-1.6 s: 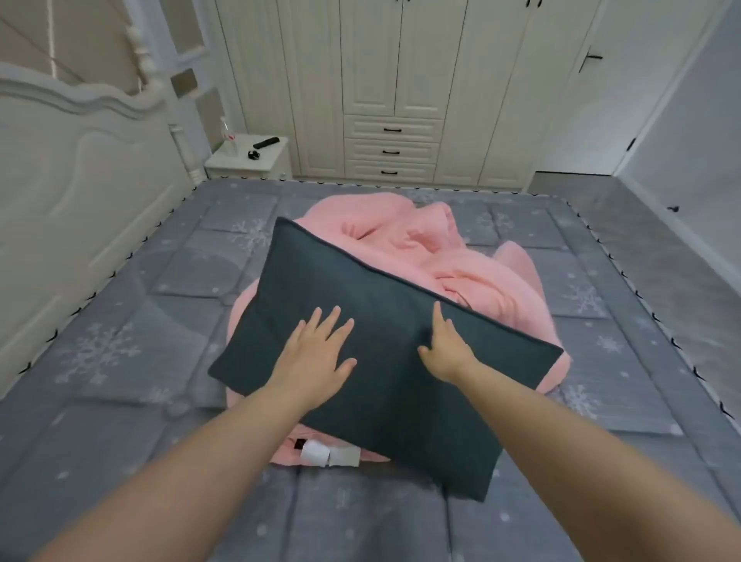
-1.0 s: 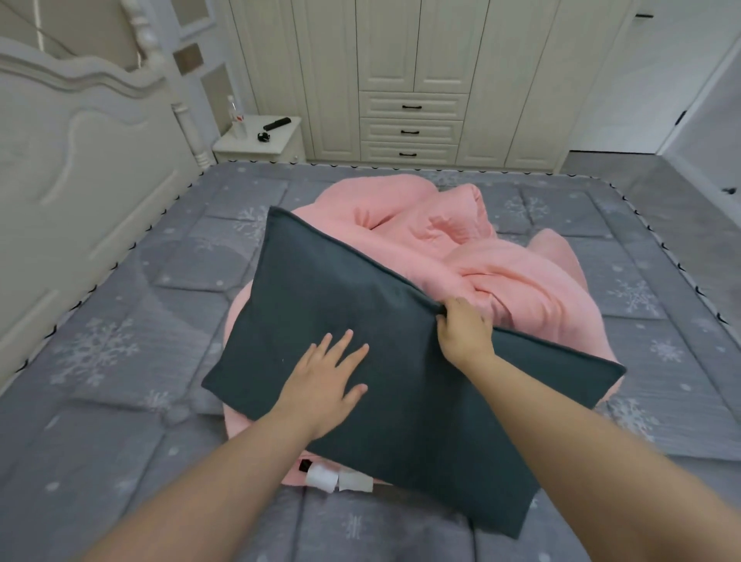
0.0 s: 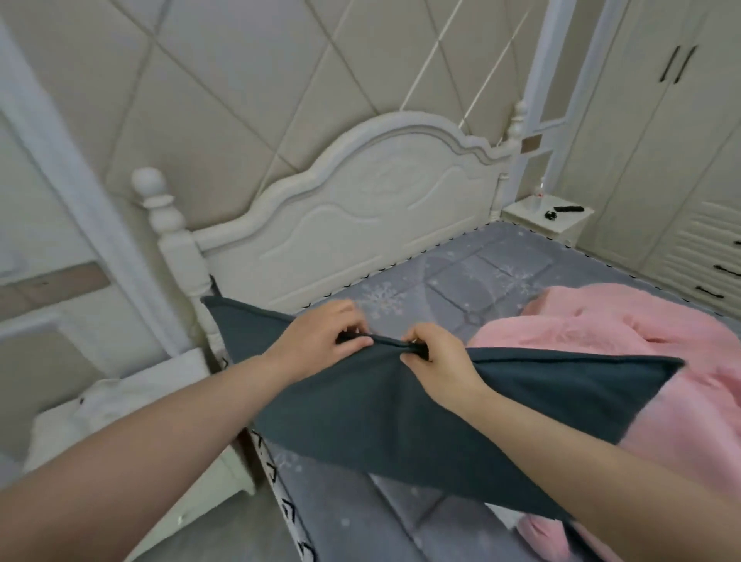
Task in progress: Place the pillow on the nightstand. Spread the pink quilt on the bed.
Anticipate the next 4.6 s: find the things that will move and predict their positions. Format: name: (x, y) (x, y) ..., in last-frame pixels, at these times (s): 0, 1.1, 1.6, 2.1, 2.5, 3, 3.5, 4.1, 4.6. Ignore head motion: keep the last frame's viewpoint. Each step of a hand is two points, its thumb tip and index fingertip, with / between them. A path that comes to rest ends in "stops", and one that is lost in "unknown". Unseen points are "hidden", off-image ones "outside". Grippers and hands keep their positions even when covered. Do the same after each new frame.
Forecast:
dark green pillow: (417, 411) outside (33, 440) (81, 409) (92, 392) (119, 423) stops
left hand: (370, 339)/(362, 339) outside outside (13, 366)/(2, 372) (20, 350)/(18, 345) (49, 408)/(38, 393) (45, 355)/(50, 342) (123, 315)/(134, 313) (247, 372)/(264, 356)
right hand: (406, 354)/(404, 347) outside/(6, 406) (13, 385)/(26, 379) (53, 361)/(65, 359) (70, 332)/(72, 331) (112, 364)/(99, 345) (82, 339)/(77, 318) (156, 324)/(170, 304) (284, 404)/(318, 381)

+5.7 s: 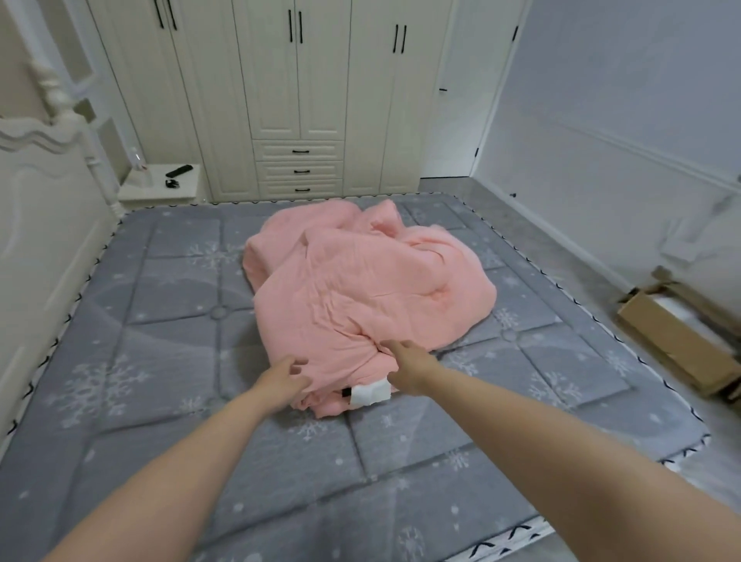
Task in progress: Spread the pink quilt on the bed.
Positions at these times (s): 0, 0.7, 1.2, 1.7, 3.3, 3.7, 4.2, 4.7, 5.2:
pink quilt: (365, 284) (365, 284) (365, 284) (364, 287) (375, 273) (375, 275) (376, 279) (383, 280) (386, 284)
left hand: (305, 382)/(303, 364) (320, 369)/(315, 358) (329, 372)/(313, 371) (309, 375)/(290, 384) unknown
right hand: (391, 375)/(383, 341) (385, 356)/(377, 332) (369, 354)/(367, 343) (329, 338)/(347, 355) (343, 267)/(337, 285) (353, 261)/(342, 274) (355, 275)/(340, 292) (370, 319)/(380, 326) (349, 364)/(358, 381)

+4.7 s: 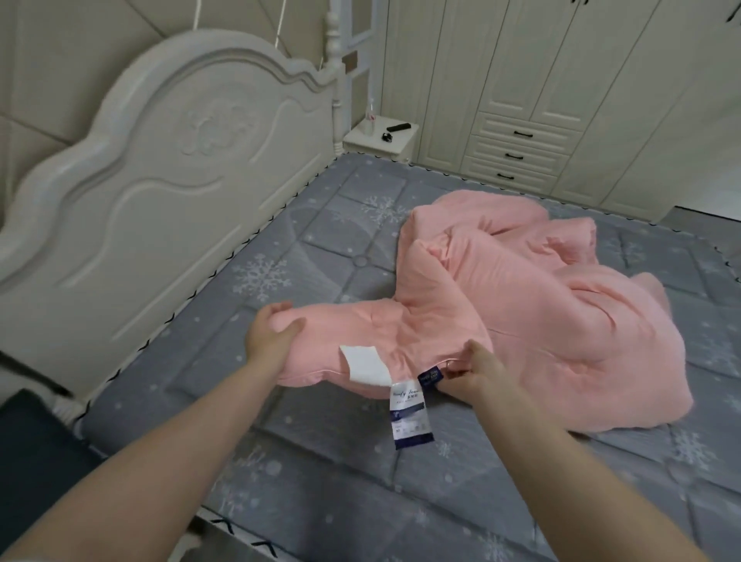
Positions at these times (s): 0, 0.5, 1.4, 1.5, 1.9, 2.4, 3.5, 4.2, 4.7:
pink quilt: (521, 307) (520, 315) (429, 323) (433, 319) (428, 319) (342, 306) (274, 322) (321, 346) (323, 347)
left hand: (304, 323)/(293, 307) (286, 319)/(278, 302) (169, 303)/(171, 287) (173, 302)/(173, 286) (167, 312)/(170, 296) (53, 250)/(55, 240) (102, 386)/(107, 365) (173, 457)/(205, 422) (168, 486)/(201, 441)
right hand: (454, 341)/(458, 356) (405, 372)/(404, 394) (294, 383)/(293, 404) (305, 374)/(293, 398) (294, 372)/(303, 409) (196, 343)/(201, 365) (165, 431)/(166, 439) (225, 472)/(260, 475) (253, 463)/(253, 469)

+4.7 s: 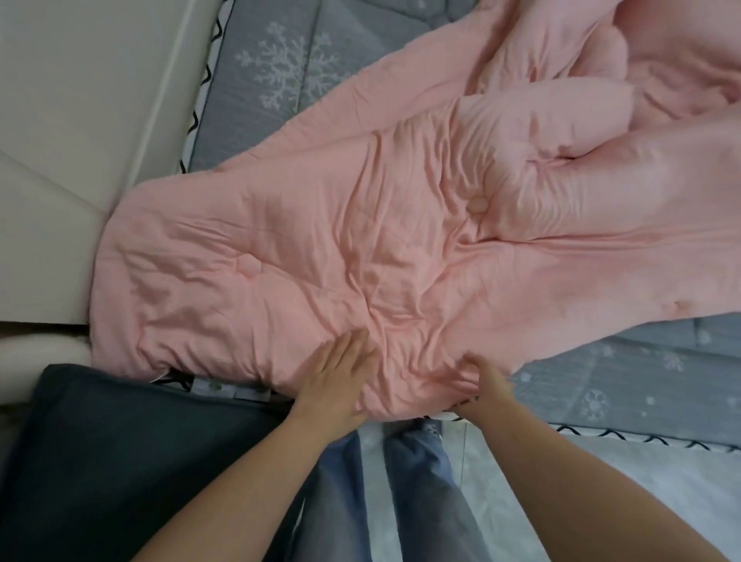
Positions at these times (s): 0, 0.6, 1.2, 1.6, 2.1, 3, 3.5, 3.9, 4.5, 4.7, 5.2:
pink quilt: (509, 185) (576, 219) (722, 229) outside outside outside outside outside outside outside outside
left hand: (368, 411)/(376, 349) (527, 396)/(549, 329) (528, 389)/(528, 365) outside outside outside outside outside outside outside outside
right hand: (458, 357)/(462, 364) (603, 334)/(548, 325) outside/(716, 345) outside outside outside outside outside outside outside outside

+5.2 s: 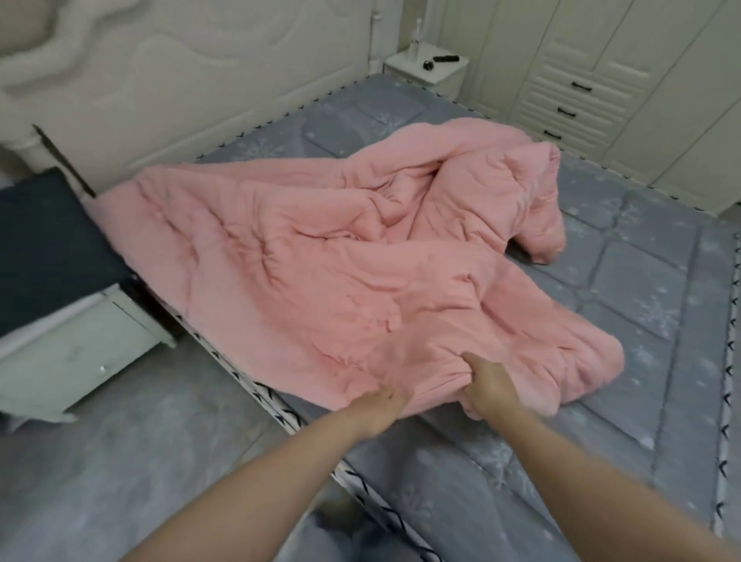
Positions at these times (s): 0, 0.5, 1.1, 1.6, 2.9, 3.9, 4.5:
pink quilt: (388, 249) (375, 274) (392, 269) (396, 286) (414, 316) (479, 372) (476, 374)
left hand: (407, 396)/(394, 385) (364, 489)/(358, 511) (544, 529)/(520, 504) outside/(562, 547) outside outside outside
right hand: (464, 387)/(455, 370) (414, 499)/(425, 485) (474, 500)/(468, 472) (636, 557)/outside outside outside outside

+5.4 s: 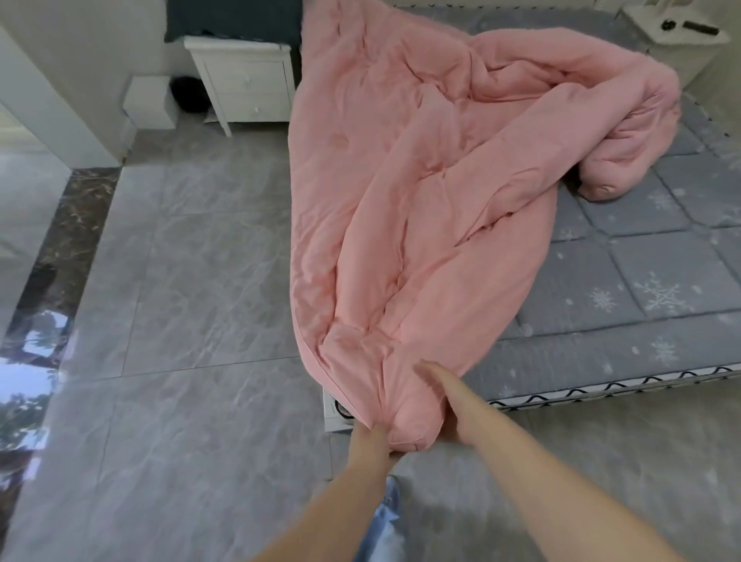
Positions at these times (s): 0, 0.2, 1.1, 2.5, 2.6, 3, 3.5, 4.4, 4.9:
pink quilt: (434, 174) (424, 186) (533, 120) stops
left hand: (388, 430)/(388, 410) (363, 432)/(363, 423) (341, 408)/(346, 407) (740, 375)/outside outside outside outside outside outside
right hand: (410, 367)/(412, 386) (428, 326)/(437, 346) (420, 428)/(415, 412) outside outside outside outside outside outside

